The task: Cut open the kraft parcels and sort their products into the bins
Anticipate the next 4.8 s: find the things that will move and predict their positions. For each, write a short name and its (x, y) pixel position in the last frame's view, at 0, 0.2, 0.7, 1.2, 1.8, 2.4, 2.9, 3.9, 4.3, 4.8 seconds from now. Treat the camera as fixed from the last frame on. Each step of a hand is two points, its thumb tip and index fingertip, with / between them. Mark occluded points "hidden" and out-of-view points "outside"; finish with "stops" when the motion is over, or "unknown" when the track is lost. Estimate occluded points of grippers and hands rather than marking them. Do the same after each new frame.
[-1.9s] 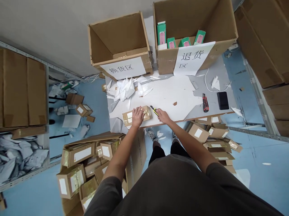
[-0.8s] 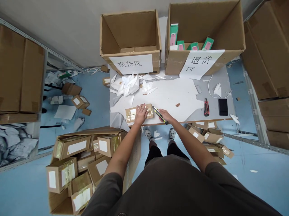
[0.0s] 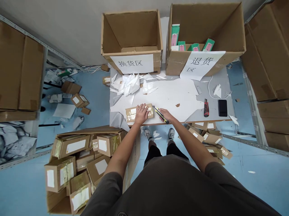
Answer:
right hand: (158, 108)/(159, 113) (158, 108)/(159, 113) (158, 110)/(160, 115) (158, 108)/(160, 113) (157, 108)/(159, 113) (158, 112)/(160, 117) (158, 114)/(159, 113) stops

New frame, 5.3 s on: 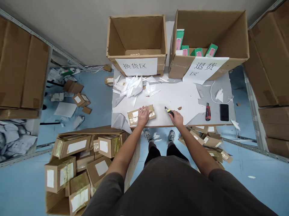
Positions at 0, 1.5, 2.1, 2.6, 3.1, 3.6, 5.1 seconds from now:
small taped kraft parcel: (141, 115) (142, 115) (145, 113) (145, 115) (146, 109) (144, 107) (143, 106)
yellow and black utility knife: (171, 112) (178, 113) (171, 111) (156, 115) (154, 113) (152, 111) hidden
left hand: (150, 112)/(150, 108) (146, 114)/(143, 107) (147, 118)/(137, 109) unknown
right hand: (169, 113)/(171, 112) (180, 114)/(180, 114) (172, 113)/(172, 110) (153, 113)/(157, 115) unknown

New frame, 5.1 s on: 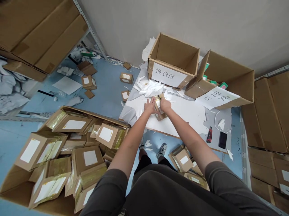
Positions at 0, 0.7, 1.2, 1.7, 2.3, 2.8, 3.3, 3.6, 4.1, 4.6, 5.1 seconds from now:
yellow and black utility knife: hidden hidden (170, 118) (182, 120) (178, 120) (174, 117) (175, 125) (179, 125) (177, 120) (177, 119) (175, 118)
left hand: (161, 114)/(156, 98) (160, 115)/(156, 99) (160, 114)/(156, 99) (162, 117)/(168, 112) (164, 118)/(168, 112) (163, 118)/(167, 113) (164, 119)/(169, 111) (166, 115)/(169, 109) (166, 113)/(167, 108) stops

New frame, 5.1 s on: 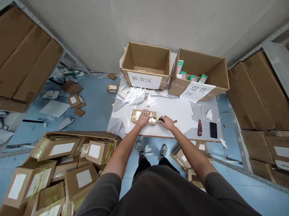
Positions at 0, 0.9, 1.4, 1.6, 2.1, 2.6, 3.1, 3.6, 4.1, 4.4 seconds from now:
yellow and black utility knife: (161, 120) (165, 119) (155, 112) (151, 108) (154, 112) (160, 111) (161, 123) (160, 122) (161, 124) (158, 120)
left hand: (151, 117)/(151, 113) (150, 116)/(150, 112) (140, 122)/(137, 115) (143, 121)/(134, 116) (144, 116)/(135, 113) (147, 124)/(151, 118) (149, 123)/(151, 117) (149, 123)/(151, 116) stops
right hand: (160, 121)/(160, 119) (162, 119)/(163, 119) (150, 113)/(154, 113) (147, 111)/(151, 111) (149, 117)/(154, 115) (156, 112)/(159, 112) (158, 121)/(160, 124) stops

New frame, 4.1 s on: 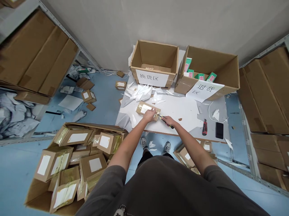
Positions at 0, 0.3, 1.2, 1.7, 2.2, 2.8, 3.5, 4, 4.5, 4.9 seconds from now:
yellow and black utility knife: (165, 121) (163, 117) (169, 126) (165, 118) (166, 118) (165, 118) (163, 120) (165, 119) (168, 117) (179, 122)
left hand: (154, 120)/(156, 113) (154, 120)/(156, 112) (155, 117)/(157, 111) (155, 113)/(156, 108) stops
right hand: (161, 117)/(164, 121) (161, 117)/(164, 119) (164, 121)/(166, 125) (163, 118)/(164, 118) (163, 118)/(164, 117) (163, 118)/(164, 117) (161, 119)/(163, 119) (162, 118)/(164, 117) (167, 117)/(168, 116) (182, 118)/(180, 122)

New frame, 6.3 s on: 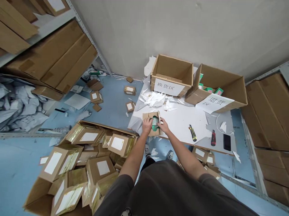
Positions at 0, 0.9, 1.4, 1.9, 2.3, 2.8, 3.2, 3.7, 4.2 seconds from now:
small taped kraft parcel: (152, 124) (154, 126) (153, 125) (152, 123) (151, 121) (151, 120) (149, 120) (147, 118) (147, 118)
green and pink product box: (154, 124) (153, 126) (152, 124) (153, 124) (150, 122) (150, 118) (152, 116) (176, 121) (187, 112)
left hand: (151, 120)/(152, 119) (157, 140)/(155, 137) (158, 137)/(157, 137) unknown
right hand: (157, 123)/(160, 118) (167, 120)/(165, 122) (154, 122)/(151, 120) (155, 117)/(150, 111) (150, 121)/(150, 117) (143, 123)/(152, 118) (149, 118)/(155, 114) (174, 121)/(173, 117) (203, 109)/(202, 108)

